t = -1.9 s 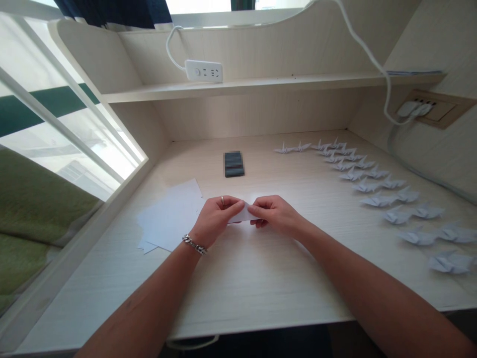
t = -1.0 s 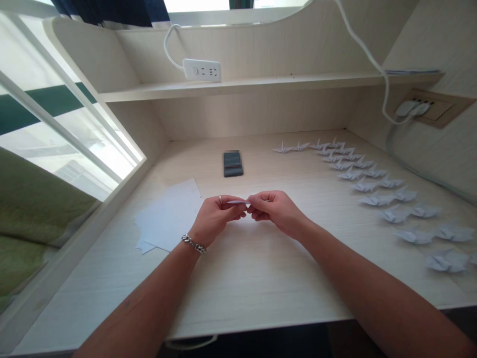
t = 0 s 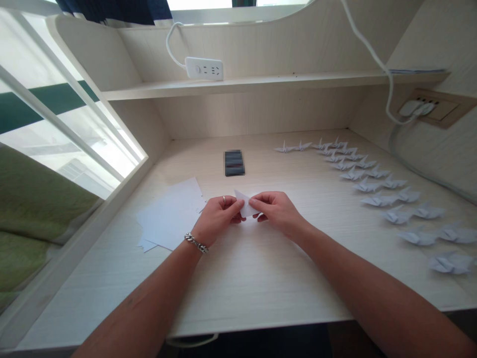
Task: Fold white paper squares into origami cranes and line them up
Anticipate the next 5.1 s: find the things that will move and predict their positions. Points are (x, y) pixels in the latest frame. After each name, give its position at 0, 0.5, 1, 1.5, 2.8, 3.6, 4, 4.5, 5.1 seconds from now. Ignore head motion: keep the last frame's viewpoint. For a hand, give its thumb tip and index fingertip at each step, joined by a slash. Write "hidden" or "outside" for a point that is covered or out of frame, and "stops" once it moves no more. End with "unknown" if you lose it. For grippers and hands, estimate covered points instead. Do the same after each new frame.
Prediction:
folded white origami paper: (247, 205) (245, 204) (247, 204) (246, 205) (241, 213) (243, 211) (245, 212) stops
left hand: (247, 201)/(243, 213) (248, 214)/(245, 213) (247, 203)/(243, 201) (247, 199)/(245, 202) (243, 199)/(246, 201) (244, 198)/(246, 202) (246, 201)/(248, 206) (246, 203)/(250, 206) (248, 203)/(252, 205)
right hand: (249, 201)/(247, 207) (248, 202)/(247, 198) (247, 214)/(243, 192) (253, 206)/(240, 195) (255, 209)/(239, 206) (250, 215)/(239, 205) (246, 205)/(246, 204) (248, 203)/(250, 207) (244, 206)/(246, 209)

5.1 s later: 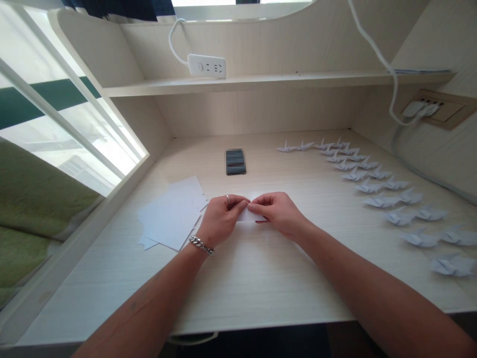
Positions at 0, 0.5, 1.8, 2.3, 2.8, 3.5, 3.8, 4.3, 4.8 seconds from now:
folded white origami paper: (250, 214) (248, 213) (239, 205) (241, 206) (252, 215) (243, 205) (247, 225) (260, 214) (254, 214)
left hand: (250, 202)/(254, 204) (248, 203)/(251, 204) (236, 193)/(234, 199) (239, 194)/(237, 199) (250, 202)/(248, 207) (241, 193)/(238, 198) (250, 209)/(250, 215) (242, 205)/(241, 210) (246, 210)/(250, 211)
right hand: (246, 205)/(248, 208) (249, 206)/(250, 209) (252, 207)/(256, 214) (250, 202)/(251, 209) (251, 206)/(253, 211) (254, 199)/(254, 204) (254, 208)/(254, 214) (265, 201)/(266, 207) (259, 199)/(260, 202)

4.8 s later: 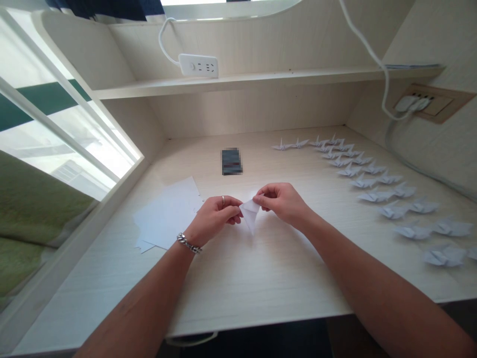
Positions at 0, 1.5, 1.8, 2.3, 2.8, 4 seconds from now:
folded white origami paper: (250, 214) (237, 195) stops
left hand: (241, 210)/(245, 210) (240, 194)/(238, 190) (239, 194)/(236, 183) (241, 195)/(235, 181) stops
right hand: (253, 199)/(255, 202) (246, 202)/(238, 201) stops

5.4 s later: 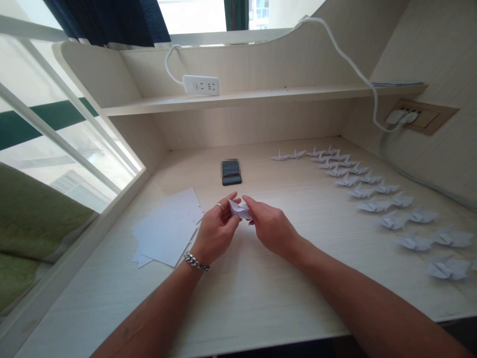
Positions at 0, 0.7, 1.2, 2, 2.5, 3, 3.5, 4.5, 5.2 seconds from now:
folded white origami paper: (241, 209) (254, 209) (257, 218) (259, 218) (258, 219) (242, 204) (245, 207) (244, 213) (241, 211)
left hand: (243, 215)/(236, 193) (251, 223)/(251, 197) (250, 218)/(248, 212) (253, 223)/(248, 214) (252, 222)/(247, 216) (242, 207)/(238, 207) (246, 212)/(240, 212) (252, 222)/(247, 218) (249, 217)/(242, 212)
right hand: (253, 215)/(239, 201) (257, 208)/(251, 201) (247, 219)/(250, 207) (246, 222)/(250, 214) (246, 221)/(251, 214) (251, 205)/(249, 199) (250, 205)/(249, 199) (244, 213)/(246, 206) (253, 202)/(257, 196)

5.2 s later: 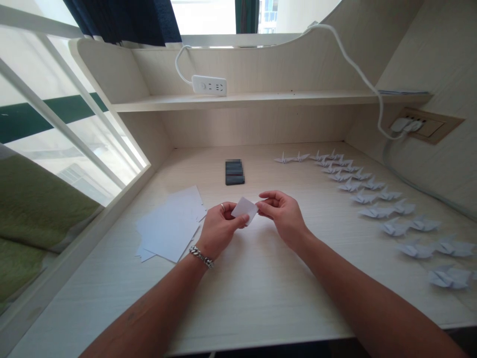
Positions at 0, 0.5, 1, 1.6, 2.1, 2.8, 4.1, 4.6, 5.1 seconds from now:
folded white origami paper: (245, 210) (248, 206) (247, 206) (245, 217) (246, 218) (247, 214) (246, 226) stops
left hand: (253, 217)/(246, 212) (246, 207)/(237, 203) (248, 211)/(244, 210) (244, 209)/(240, 214) (245, 212)/(241, 211) (244, 214)/(241, 214) (243, 219)/(243, 217) (244, 221)/(245, 220) (241, 219)/(247, 216)
right hand: (257, 202)/(261, 196) (247, 206)/(254, 216) (245, 214)/(250, 216) (244, 215)/(251, 221) (246, 214)/(250, 221) (254, 199)/(247, 211) (248, 220)/(246, 214) (249, 214)/(245, 218) (248, 220)/(246, 220)

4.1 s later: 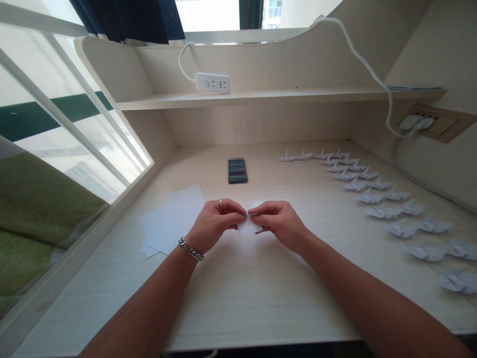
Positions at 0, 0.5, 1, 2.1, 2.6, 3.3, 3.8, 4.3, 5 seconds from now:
left hand: (246, 217)/(246, 215) (247, 220)/(248, 219) (244, 218)/(250, 215) (249, 217)/(246, 214) (249, 218)/(247, 215) (246, 209)/(245, 202) (246, 214)/(246, 219) (242, 208)/(240, 214) (246, 211)/(243, 217)
right hand: (251, 219)/(249, 213) (252, 213)/(248, 217) (251, 218)/(249, 219) (250, 220)/(247, 219) (249, 223)/(248, 221) (251, 217)/(252, 221) stops

